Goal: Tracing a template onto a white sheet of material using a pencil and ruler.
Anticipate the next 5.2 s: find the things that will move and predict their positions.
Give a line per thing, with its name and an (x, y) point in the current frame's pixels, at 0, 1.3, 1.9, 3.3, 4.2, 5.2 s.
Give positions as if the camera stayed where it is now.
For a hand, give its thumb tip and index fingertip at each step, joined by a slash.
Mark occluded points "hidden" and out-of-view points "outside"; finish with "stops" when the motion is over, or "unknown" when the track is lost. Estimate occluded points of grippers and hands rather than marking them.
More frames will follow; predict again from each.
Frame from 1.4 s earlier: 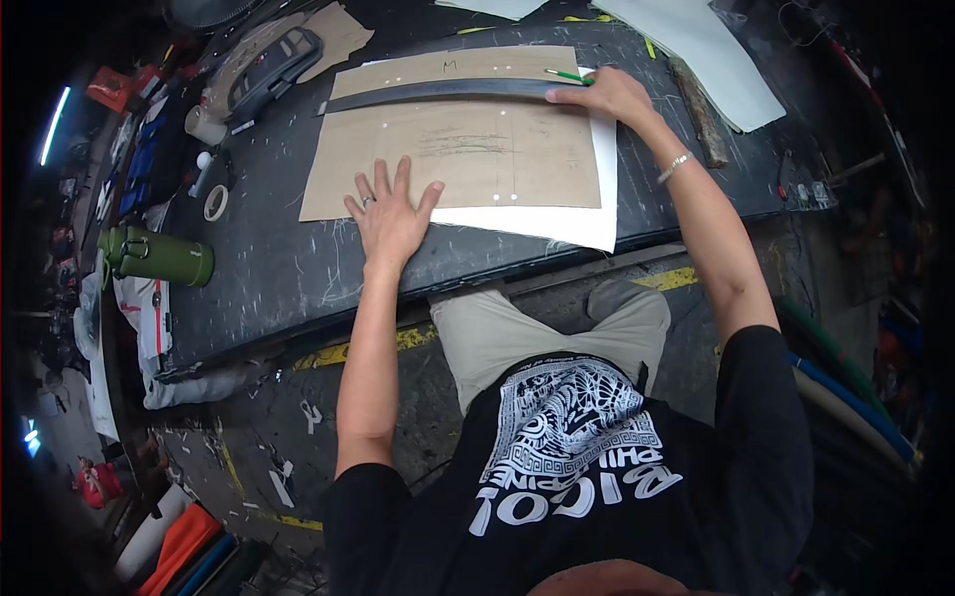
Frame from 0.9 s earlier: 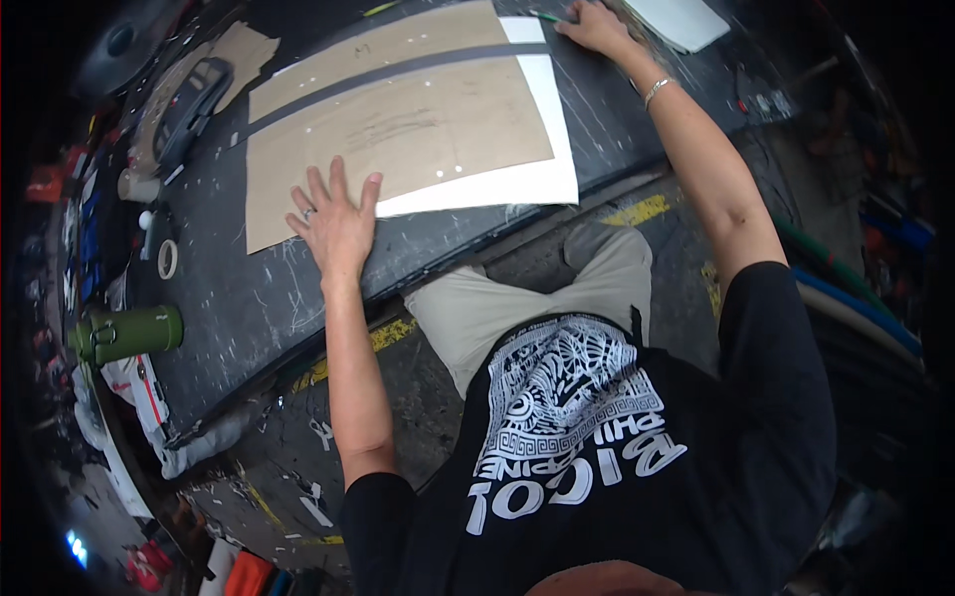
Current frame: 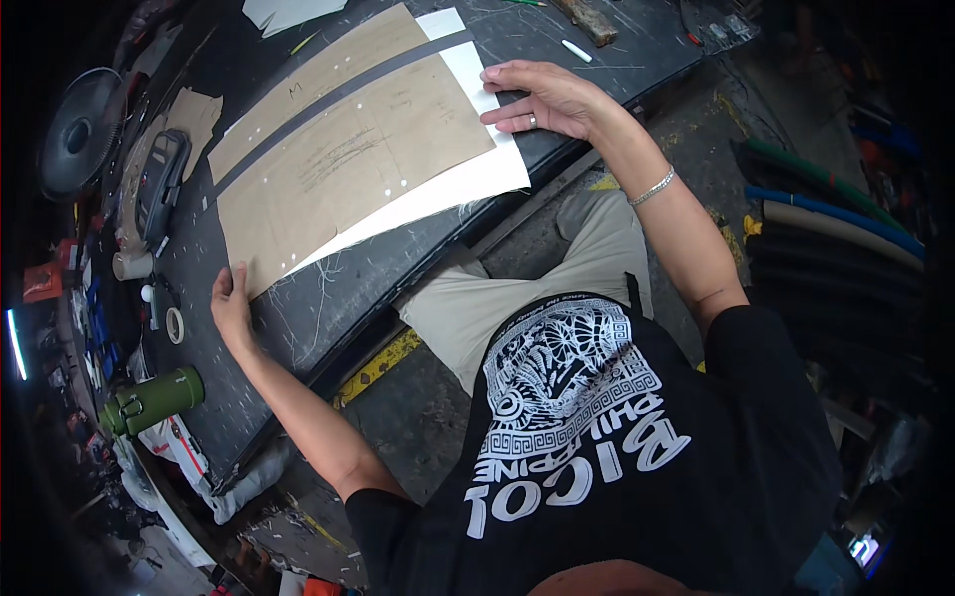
brown paper template: (340, 145) (377, 157) (378, 147) (367, 149) stops
left hand: (245, 264)/(229, 269) (253, 247)/(250, 250) (252, 257)/(251, 260) (240, 260)/(240, 269) stops
right hand: (497, 70)/(489, 76) (530, 148)/(531, 125) (546, 125)/(548, 109) (526, 135)/(530, 124) (516, 142)/(518, 123) (520, 141)/(520, 122)

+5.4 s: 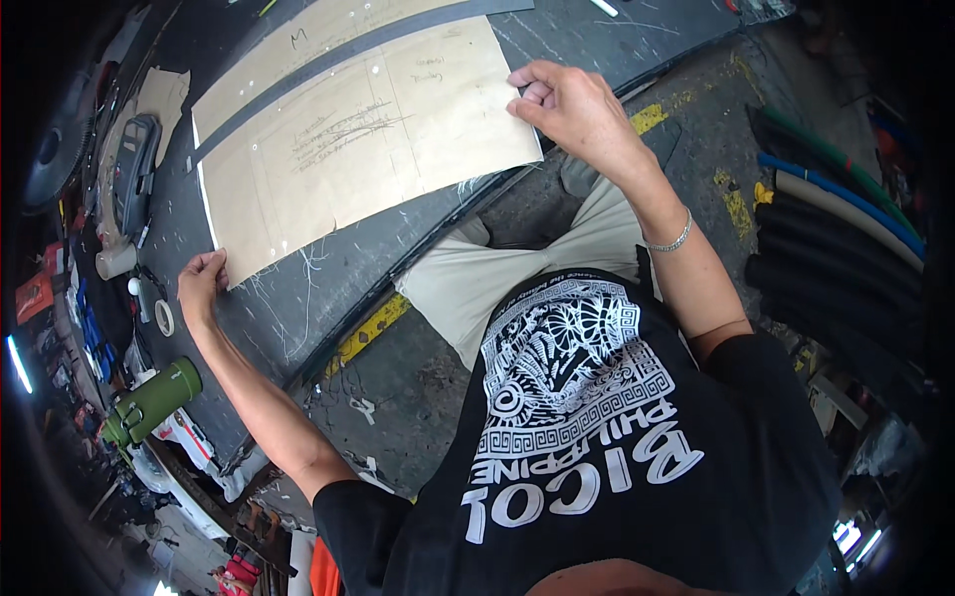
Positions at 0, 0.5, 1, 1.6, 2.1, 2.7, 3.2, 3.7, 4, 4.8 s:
white chalk stick: (603, 6) outside outside outside outside outside outside (407, 68) (429, 139) (436, 161)
left hand: (224, 250)/(225, 258) (222, 249)/(199, 229) (238, 149)/(224, 154) unknown
right hand: (525, 106)/(527, 84) (609, 3)/outside outside outside outside outside outside outside (442, 147)/(427, 139) (437, 168)/(436, 157)

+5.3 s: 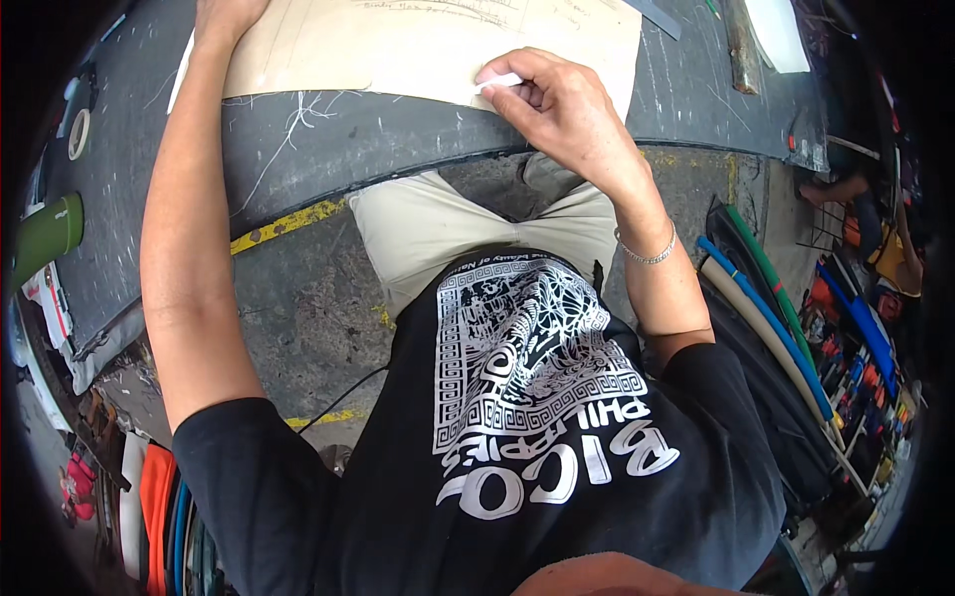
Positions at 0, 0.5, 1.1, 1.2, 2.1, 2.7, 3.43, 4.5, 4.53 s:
white chalk stick: (500, 82) (518, 75) (303, 55) (297, 52) (265, 67) (281, 30) outside outside outside
right hand: (499, 92)/(499, 81) (511, 68)/(507, 66) (303, 66)/(305, 52) (310, 53)/(320, 52) (272, 56)/(279, 51) (270, 39)/(291, 35) outside outside outside

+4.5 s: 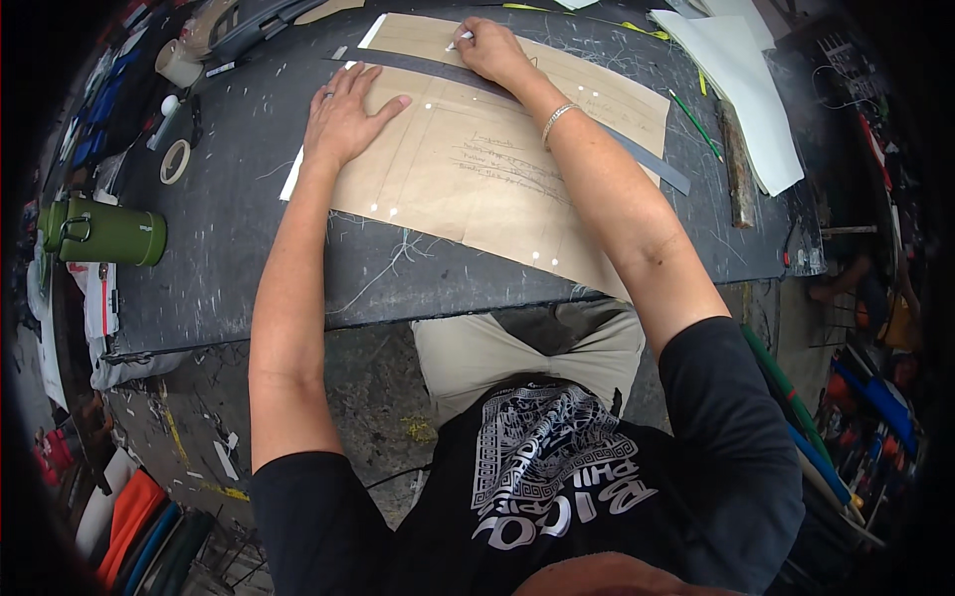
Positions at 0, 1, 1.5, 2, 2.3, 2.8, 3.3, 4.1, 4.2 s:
long metal ruler: (485, 85) (485, 85) (485, 85) (495, 88) (493, 86) (496, 89) (591, 51) hidden hidden
white chalk stick: (460, 40) (514, 47) (693, 160) stops
left hand: (412, 103)/(378, 66) (405, 105)/(374, 70) (397, 100)/(370, 67) (393, 97)/(368, 65) (390, 97)/(366, 65) (394, 97)/(367, 66) (392, 96)/(367, 66) (386, 89)/(365, 60) (385, 92)/(363, 63)
right hand: (461, 39)/(464, 36) (522, 55)/(523, 49) (693, 164)/(697, 155) (648, 173)/(673, 162) (644, 172)/(665, 162) (640, 170)/(659, 162) (712, 151)/(725, 154) (743, 147)/(756, 145) (736, 147)/(752, 145)

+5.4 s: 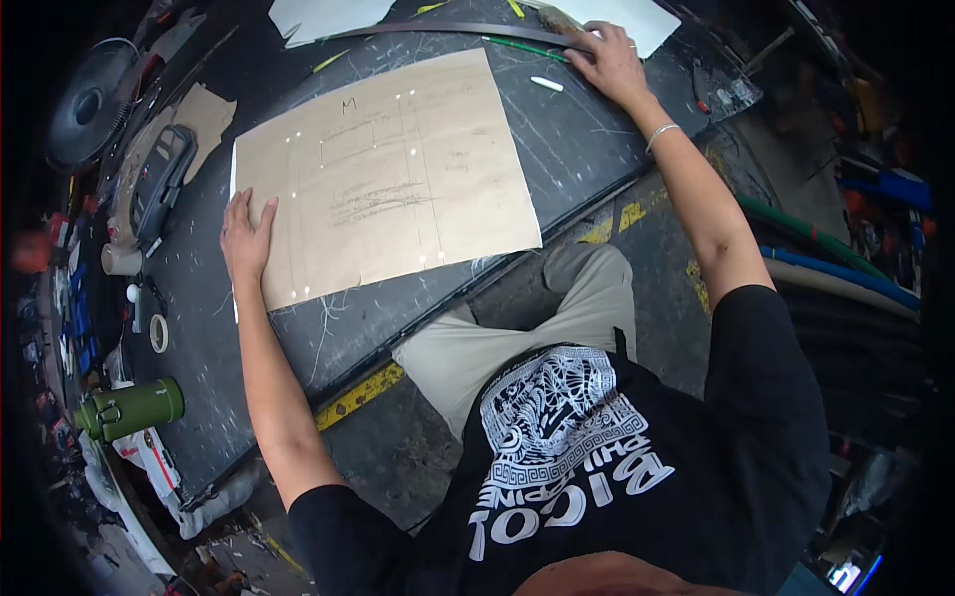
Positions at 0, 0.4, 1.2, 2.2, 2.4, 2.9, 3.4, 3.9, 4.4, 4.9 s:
brown paper template: (379, 179) (379, 179) (379, 179) (379, 179) (379, 179) (379, 179) (379, 179) (379, 179) (396, 214) (400, 214)
green pencil: (524, 46) (524, 48) (531, 36) (618, 166) (595, 160) (555, 159) (554, 175) (556, 172) (537, 170) hidden
right hand: (577, 53)/(584, 41) (572, 60)/(569, 47) (575, 52)/(580, 43) (629, 157)/(605, 189) (585, 165)/(562, 150) (558, 160)/(544, 156) (559, 140)/(540, 137) (552, 137)/(540, 132) (540, 124)/(530, 125) (502, 128)/(502, 132)

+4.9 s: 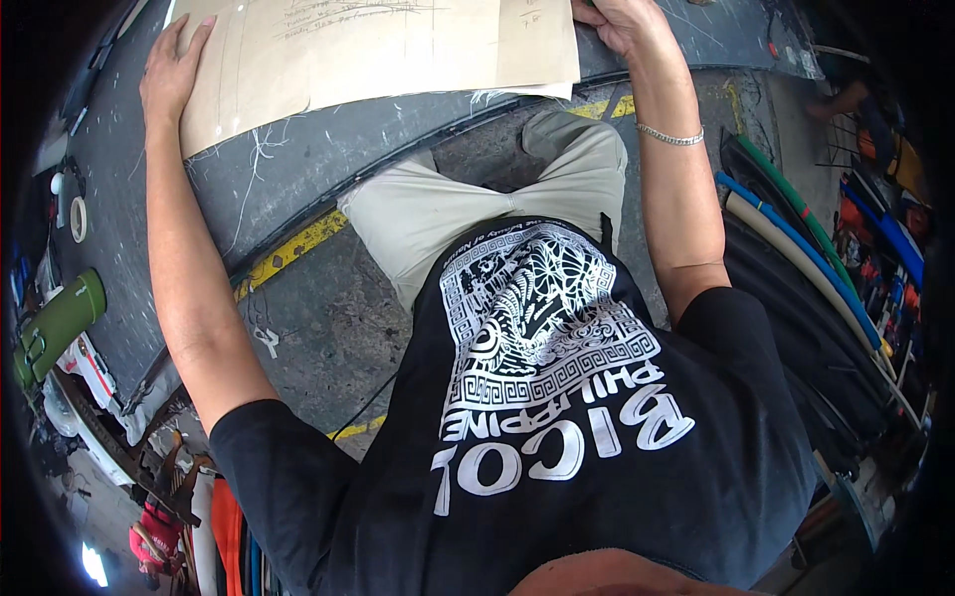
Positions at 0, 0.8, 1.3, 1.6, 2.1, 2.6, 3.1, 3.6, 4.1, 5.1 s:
brown paper template: (373, 33) outside outside outside hidden outside (676, 94) (676, 94) (665, 80) outside
green pencil: hidden hidden hidden hidden hidden hidden (537, 27) (553, 30) (693, 127) (741, 53)
white sheet of material: hidden (337, 59) outside outside outside outside outside outside outside outside
right hand: outside outside (778, 48)/(779, 35) (769, 70)/(770, 57) (756, 75)/(755, 65) (703, 64)/(681, 56) (536, 55)/(510, 53) (553, 51)/(515, 51) (714, 99)/(696, 91) (708, 28)/(712, 14)

